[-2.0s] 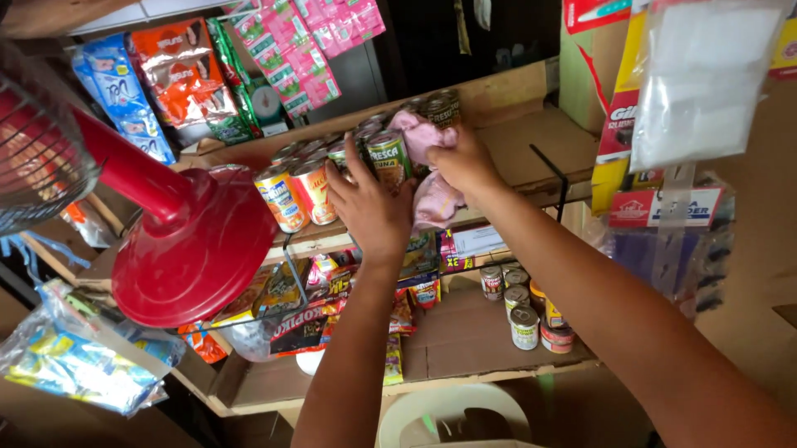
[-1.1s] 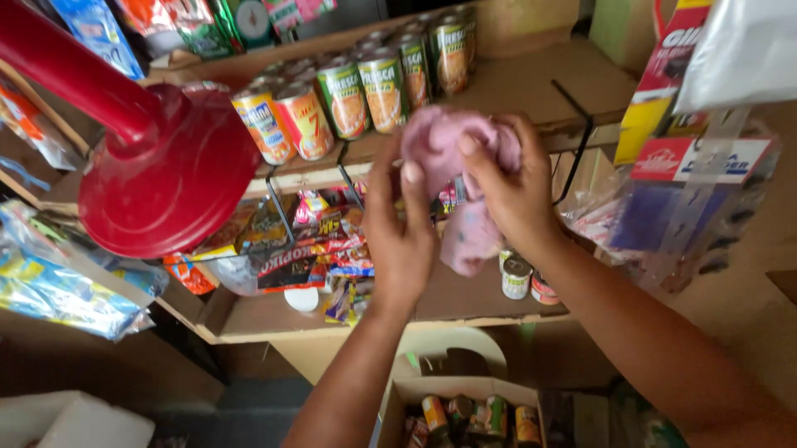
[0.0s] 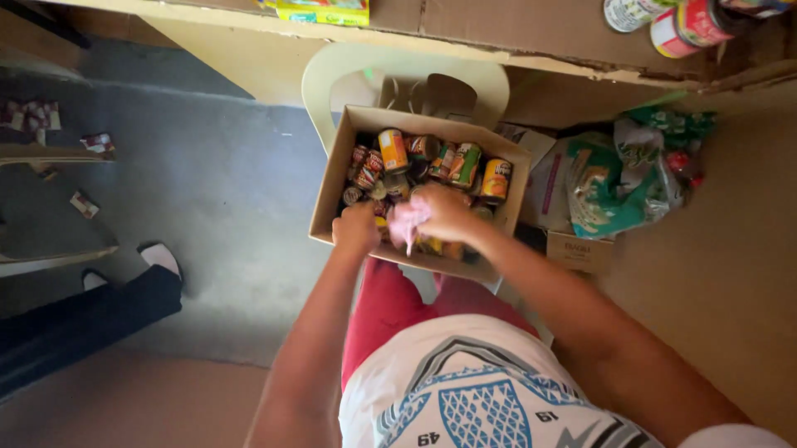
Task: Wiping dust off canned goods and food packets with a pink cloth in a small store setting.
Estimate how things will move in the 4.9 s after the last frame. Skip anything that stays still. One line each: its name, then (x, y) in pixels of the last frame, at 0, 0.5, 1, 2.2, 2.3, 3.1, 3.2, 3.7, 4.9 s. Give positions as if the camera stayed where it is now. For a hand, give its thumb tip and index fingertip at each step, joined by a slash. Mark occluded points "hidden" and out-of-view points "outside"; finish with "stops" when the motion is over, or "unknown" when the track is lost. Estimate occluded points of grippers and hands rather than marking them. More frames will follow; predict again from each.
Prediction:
pink cloth: (406, 223) (433, 193) (447, 133) outside (567, 94) outside outside outside (449, 160)
yellow Krem-Top packet: (381, 225) (386, 202) (415, 182) (515, 159) (474, 132) outside outside outside outside
left hand: (382, 228)/(379, 211) (378, 210)/(369, 202) (425, 181)/(431, 142) (476, 126)/(456, 52) (420, 81)/(421, 30) outside outside outside (426, 169)/(422, 163)
right hand: (420, 230)/(416, 214) (442, 210)/(438, 188) (442, 136)/(458, 100) (599, 33)/outside (561, 150)/outside outside outside outside (442, 175)/(442, 161)

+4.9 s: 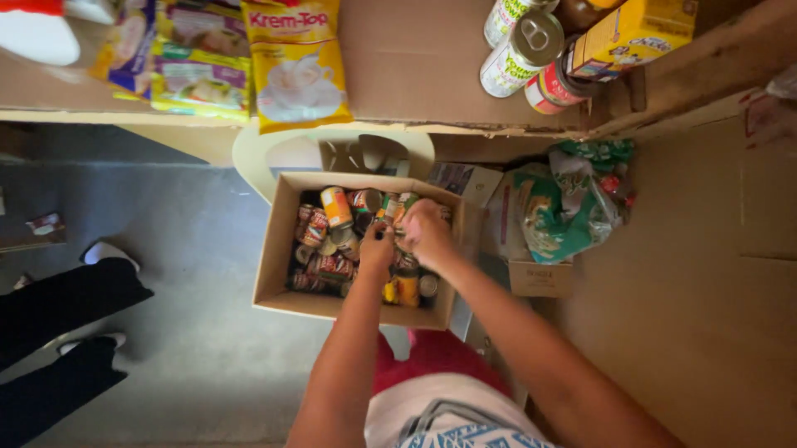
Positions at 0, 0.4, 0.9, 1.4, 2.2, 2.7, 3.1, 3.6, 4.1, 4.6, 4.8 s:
pink cloth: (416, 225) (420, 238) (428, 227) (452, 199) hidden hidden hidden hidden (620, 64) (403, 199) (376, 207)
green Fresca tuna can: (406, 207) (408, 205) (408, 218) (447, 242) hidden hidden hidden hidden hidden hidden hidden
orange and yellow can: (336, 207) (336, 207) (336, 207) (336, 207) (336, 207) (336, 207) (336, 207) (336, 207) (336, 207) (336, 207) (344, 184)
left hand: (396, 233)/(393, 227) (401, 224)/(391, 226) (399, 227)/(401, 226) (420, 243)/(413, 212) unknown
right hand: (411, 241)/(409, 227) (422, 253)/(409, 222) (420, 237)/(424, 211) (438, 204)/(428, 193) unknown

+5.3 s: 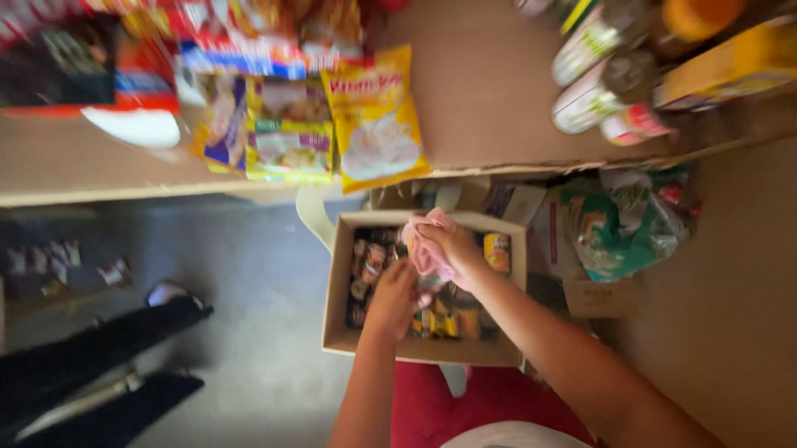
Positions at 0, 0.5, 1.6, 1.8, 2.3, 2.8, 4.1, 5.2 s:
pink cloth: (427, 243) (507, 211) hidden hidden hidden hidden (458, 285) (461, 260)
orange and yellow can: (418, 259) (583, 376) hidden hidden hidden hidden hidden hidden
left hand: (410, 259)/(417, 254) (481, 279)/(500, 262) unknown
right hand: (419, 223)/(418, 227) (501, 214)/(506, 187) unknown

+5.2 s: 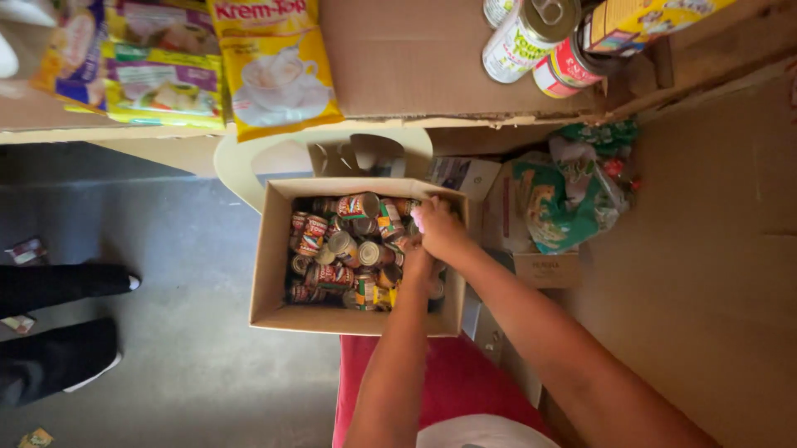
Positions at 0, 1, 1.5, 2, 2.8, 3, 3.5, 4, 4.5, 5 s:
pink cloth: (420, 218) (513, 129) hidden hidden hidden hidden hidden (409, 204) (369, 194) (361, 178)
small red Young's Town can: (357, 205) (357, 205) (357, 205) (357, 205) (357, 205) (357, 205) (357, 205) (357, 205) (351, 192) (365, 190)
left hand: (438, 229)/(435, 228) (440, 223)/(468, 200) unknown
right hand: (424, 223)/(424, 207) (507, 113)/(487, 101) unknown

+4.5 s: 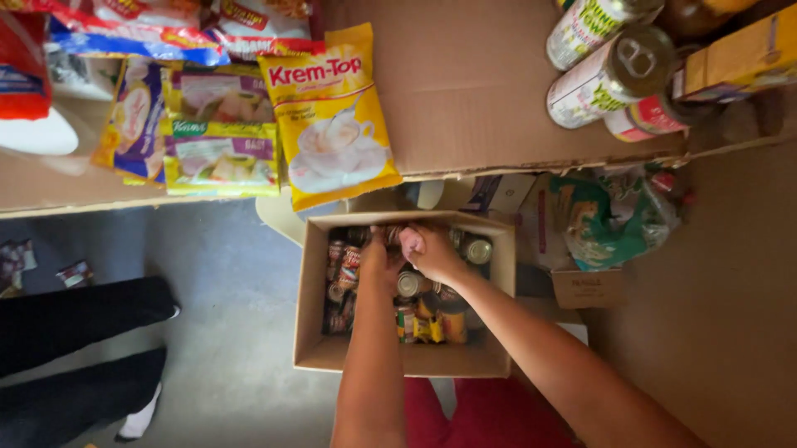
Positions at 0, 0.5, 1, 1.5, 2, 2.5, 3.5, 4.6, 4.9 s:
pink cloth: (411, 241) (419, 249) (512, 251) (539, 180) (484, 38) (491, 117) (448, 275) (551, 216) (549, 131)
small red Young's Town can: (390, 235) (415, 249) (480, 284) (531, 108) outside hidden hidden outside outside
small red Young's Town can: hidden hidden hidden hidden hidden hidden (424, 280) (552, 239) (583, 31)
left hand: (379, 224)/(385, 224) (427, 262)/(404, 231) (498, 294)/(467, 228) (518, 140)/(475, 68) outside (472, 68)/(468, 36) (415, 254)/(414, 245) (500, 198)/(444, 137) (516, 60)/outside
right hand: (405, 250)/(404, 243) (409, 260)/(408, 234) (496, 265)/(488, 244) (513, 210)/(537, 107) (457, 37)/(469, 3) (461, 146)/(494, 83) (440, 254)/(434, 256) (531, 231)/(545, 188) (531, 137)/(529, 74)

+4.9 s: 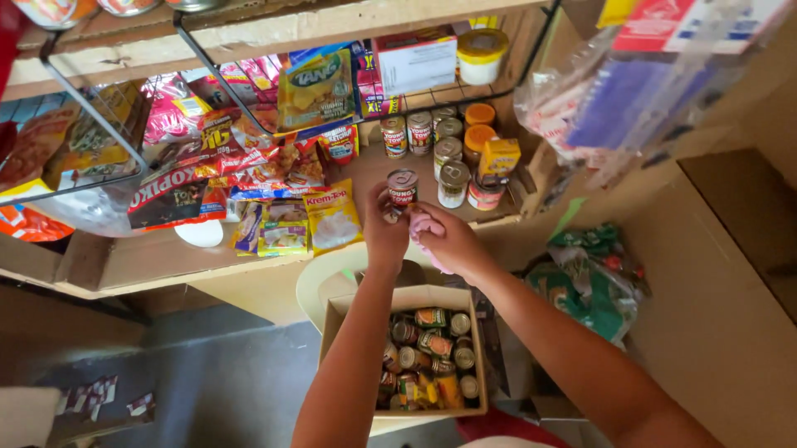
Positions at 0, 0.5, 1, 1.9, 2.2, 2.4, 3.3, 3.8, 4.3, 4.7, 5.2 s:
pink cloth: (426, 233) (422, 209) (408, 280) (410, 367) (411, 336) (403, 318) (439, 284) outside outside outside outside
small red Young's Town can: (402, 190) (420, 165) hidden hidden hidden hidden (414, 158) stops
yellow and blue Argentina can: hidden hidden hidden (400, 375) (401, 348) (405, 341) (405, 271) outside outside outside outside
left hand: (411, 209)/(389, 184) (418, 191)/(406, 171) (396, 285)/(396, 270) (405, 386)/(392, 364) (417, 359)/(396, 334) (425, 348)/(400, 327) (386, 261)/(412, 267) outside outside outside outside
right hand: (417, 236)/(409, 211) (414, 211)/(416, 184) (403, 289)/(401, 269) (406, 368)/(403, 366) (413, 347)/(407, 327) (416, 334)/(405, 318) (440, 295)/(446, 261) outside outside outside outside

